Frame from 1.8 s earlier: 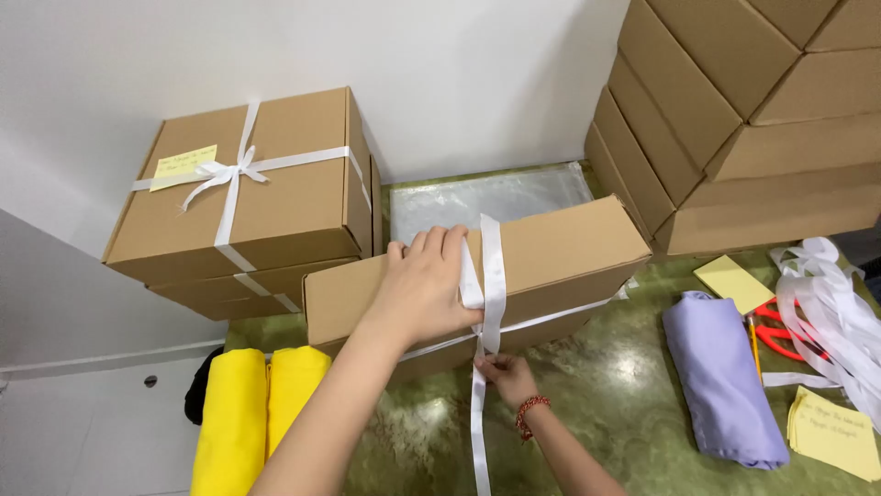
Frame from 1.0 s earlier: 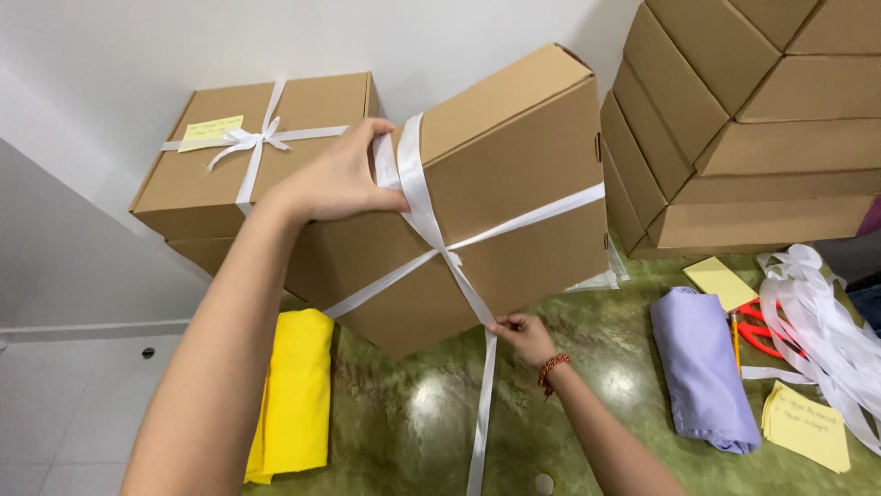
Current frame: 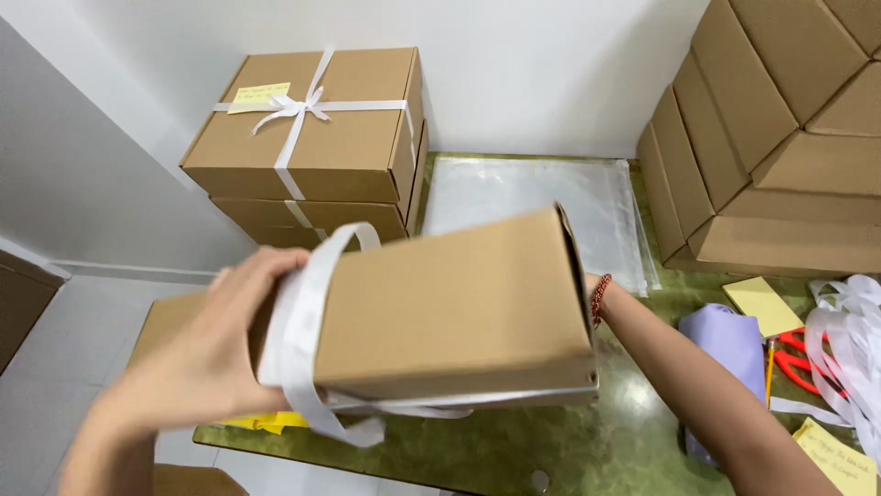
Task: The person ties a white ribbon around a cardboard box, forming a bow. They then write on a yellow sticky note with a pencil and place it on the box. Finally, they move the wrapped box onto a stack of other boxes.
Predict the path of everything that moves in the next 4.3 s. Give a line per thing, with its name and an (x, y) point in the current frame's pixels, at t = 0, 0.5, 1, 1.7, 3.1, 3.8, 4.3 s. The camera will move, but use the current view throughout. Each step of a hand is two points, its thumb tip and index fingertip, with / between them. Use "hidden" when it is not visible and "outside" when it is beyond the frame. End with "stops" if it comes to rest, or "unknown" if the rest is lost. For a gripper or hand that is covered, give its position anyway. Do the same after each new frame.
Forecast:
brown cardboard box: (392, 317) (478, 377) (510, 366) (502, 369) (502, 369) (502, 369) (495, 373)
white ribbon: (310, 358) (483, 345) (506, 358) (509, 367) (498, 363) (496, 367) (499, 370)
left hand: (302, 396)/(311, 268) (460, 447)/(471, 418) (521, 465)/(533, 446) (517, 410)/(524, 403) (488, 301)/(480, 295) (496, 320)/(480, 309) (362, 375)/(366, 385)
right hand: (514, 282)/(495, 289) (510, 274)/(487, 268) (503, 290)/(489, 284) (512, 322)/(494, 308) (487, 353)/(489, 359) (482, 352)/(486, 354) (490, 342)/(489, 346)

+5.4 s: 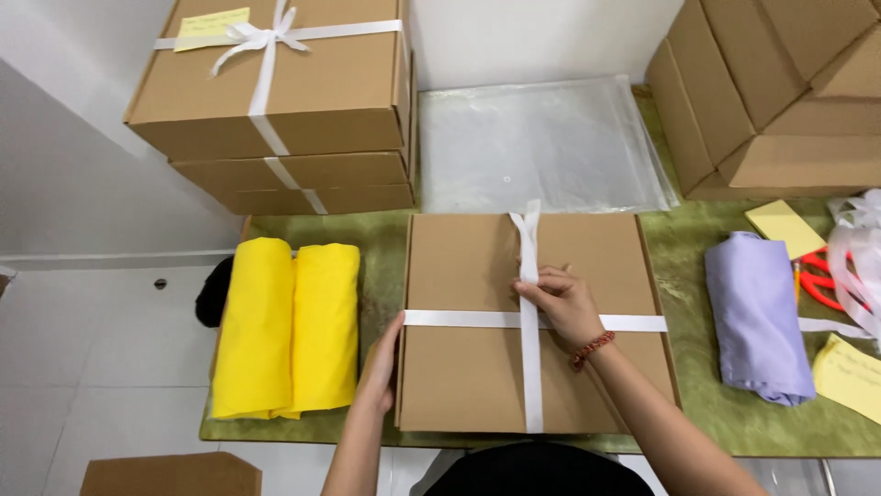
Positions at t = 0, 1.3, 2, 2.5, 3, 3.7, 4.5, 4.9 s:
brown cardboard box: (534, 321) (518, 328) (518, 328) (518, 328) (518, 328) (509, 333) (509, 333) (517, 336)
white ribbon: (530, 317) (519, 325) stops
left hand: (404, 312)/(418, 323) (532, 325)/(502, 263) (529, 322)/(512, 288) (515, 323)/(511, 317) (523, 310)/(514, 311) (525, 311)/(519, 309) (531, 310)/(525, 315) (525, 314)/(519, 315)
right hand: (518, 286)/(514, 285) (499, 299)/(501, 304) (506, 308)/(504, 308) (508, 315)/(509, 317) (585, 281)/(586, 261) (635, 311)/(626, 314) (636, 303)/(632, 305) (578, 297)/(581, 290)

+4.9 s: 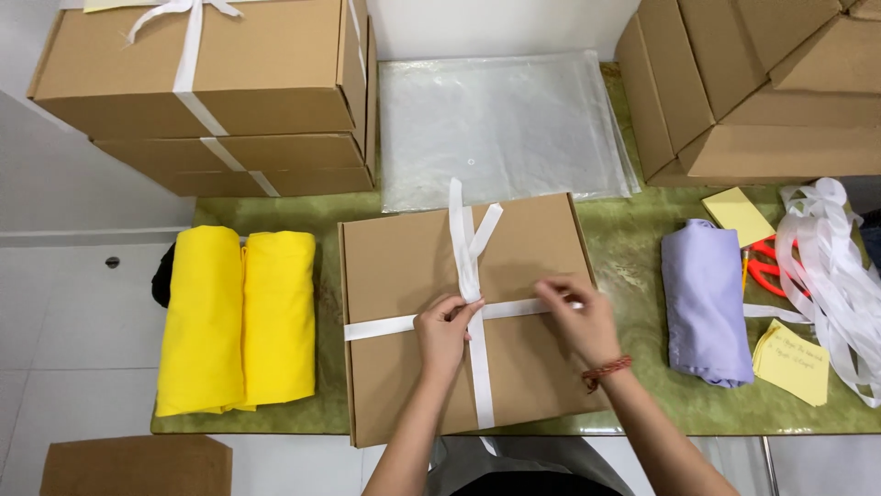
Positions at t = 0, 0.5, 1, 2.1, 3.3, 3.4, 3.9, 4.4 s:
white ribbon: (474, 311) (480, 315) (484, 320) (477, 321) (461, 322) (462, 321) (467, 327) (472, 329)
left hand: (482, 302)/(476, 304) (486, 306)/(477, 312) (476, 319)/(480, 318) (439, 312)/(437, 298) (462, 320)/(465, 323) (460, 316)/(469, 326) (465, 325)/(468, 336) (470, 321)/(472, 332)
right hand: (534, 287)/(538, 279) (475, 290)/(476, 288) (473, 285)/(475, 280) (462, 282)/(465, 279) (435, 275)/(441, 279) (433, 275)/(435, 275) (467, 251)/(467, 215) (457, 223)/(454, 222)

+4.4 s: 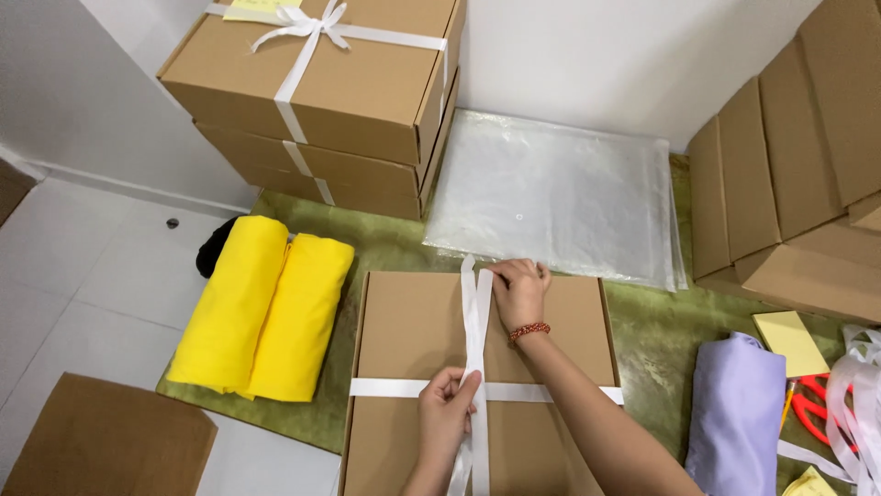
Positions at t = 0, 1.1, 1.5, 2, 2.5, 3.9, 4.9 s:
white ribbon: (476, 383) (481, 396) (475, 389) (470, 387) (475, 394) (479, 409) (484, 412)
left hand: (476, 374)/(475, 386) (482, 390)/(470, 418) (467, 387)/(475, 399) (467, 394)/(472, 396) (472, 398)/(480, 400) (475, 400)/(471, 392) (480, 404)/(483, 405)
right hand: (487, 272)/(485, 271) (460, 353)/(511, 349) (461, 359)/(465, 355) (448, 357)/(459, 348) (466, 371)/(471, 362) (544, 418)/(548, 417) (495, 404)/(493, 430)

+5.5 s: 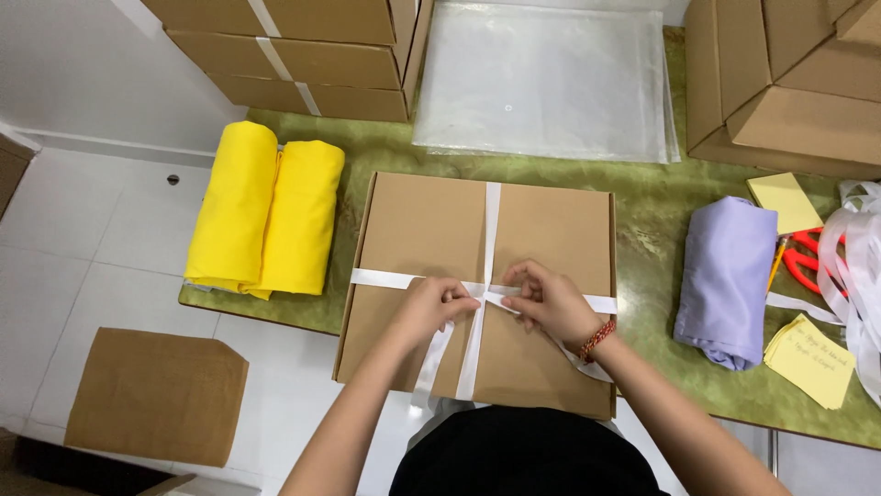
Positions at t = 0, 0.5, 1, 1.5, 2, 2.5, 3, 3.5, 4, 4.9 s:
brown cardboard box: (482, 292) (474, 260) (476, 252) (473, 246) (477, 244) (472, 242) (460, 240) (443, 232) stops
white ribbon: (486, 293) (472, 261) (473, 254) (466, 250) (471, 251) (468, 251) (469, 249) (464, 248) (463, 243) (456, 243)
left hand: (477, 306)/(470, 305) (458, 266)/(449, 267) (453, 261)/(445, 262) (452, 253)/(441, 257) (451, 260)/(443, 263) (454, 272)/(450, 273) (463, 242)/(466, 250) (466, 231)/(465, 245) (468, 234)/(466, 246) (457, 226)/(460, 238)
right hand: (508, 304)/(506, 282) (502, 269)/(484, 264) (495, 246)/(500, 243) (488, 243)/(476, 246) (490, 252)/(478, 253) (491, 250)/(474, 251) (485, 258)/(475, 259) (480, 246)/(476, 233) (499, 253)/(504, 256) (466, 226)/(469, 239)

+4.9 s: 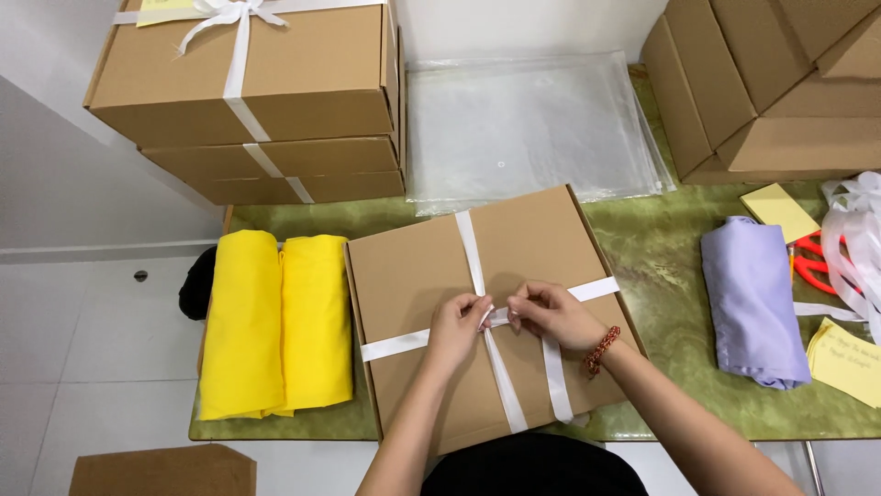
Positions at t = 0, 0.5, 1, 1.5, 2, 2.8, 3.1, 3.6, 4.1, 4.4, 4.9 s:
left hand: (487, 297)/(491, 307) (488, 309)/(494, 304) (486, 313)/(493, 303) (488, 313)/(494, 306) (489, 313)/(496, 306) (490, 315)/(492, 303) (490, 319)/(496, 306) (492, 304)/(495, 299) (487, 308)/(491, 300) (488, 308)/(488, 301) (489, 310)/(486, 289)
right hand: (504, 302)/(510, 314) (500, 320)/(500, 323) (501, 330)/(491, 313) (508, 319)/(499, 309) (500, 325)/(496, 314) (499, 316)/(485, 304) (496, 317)/(500, 297) (503, 318)/(506, 311) (501, 323)/(506, 311) (502, 322)/(507, 310) (503, 319)/(498, 307)

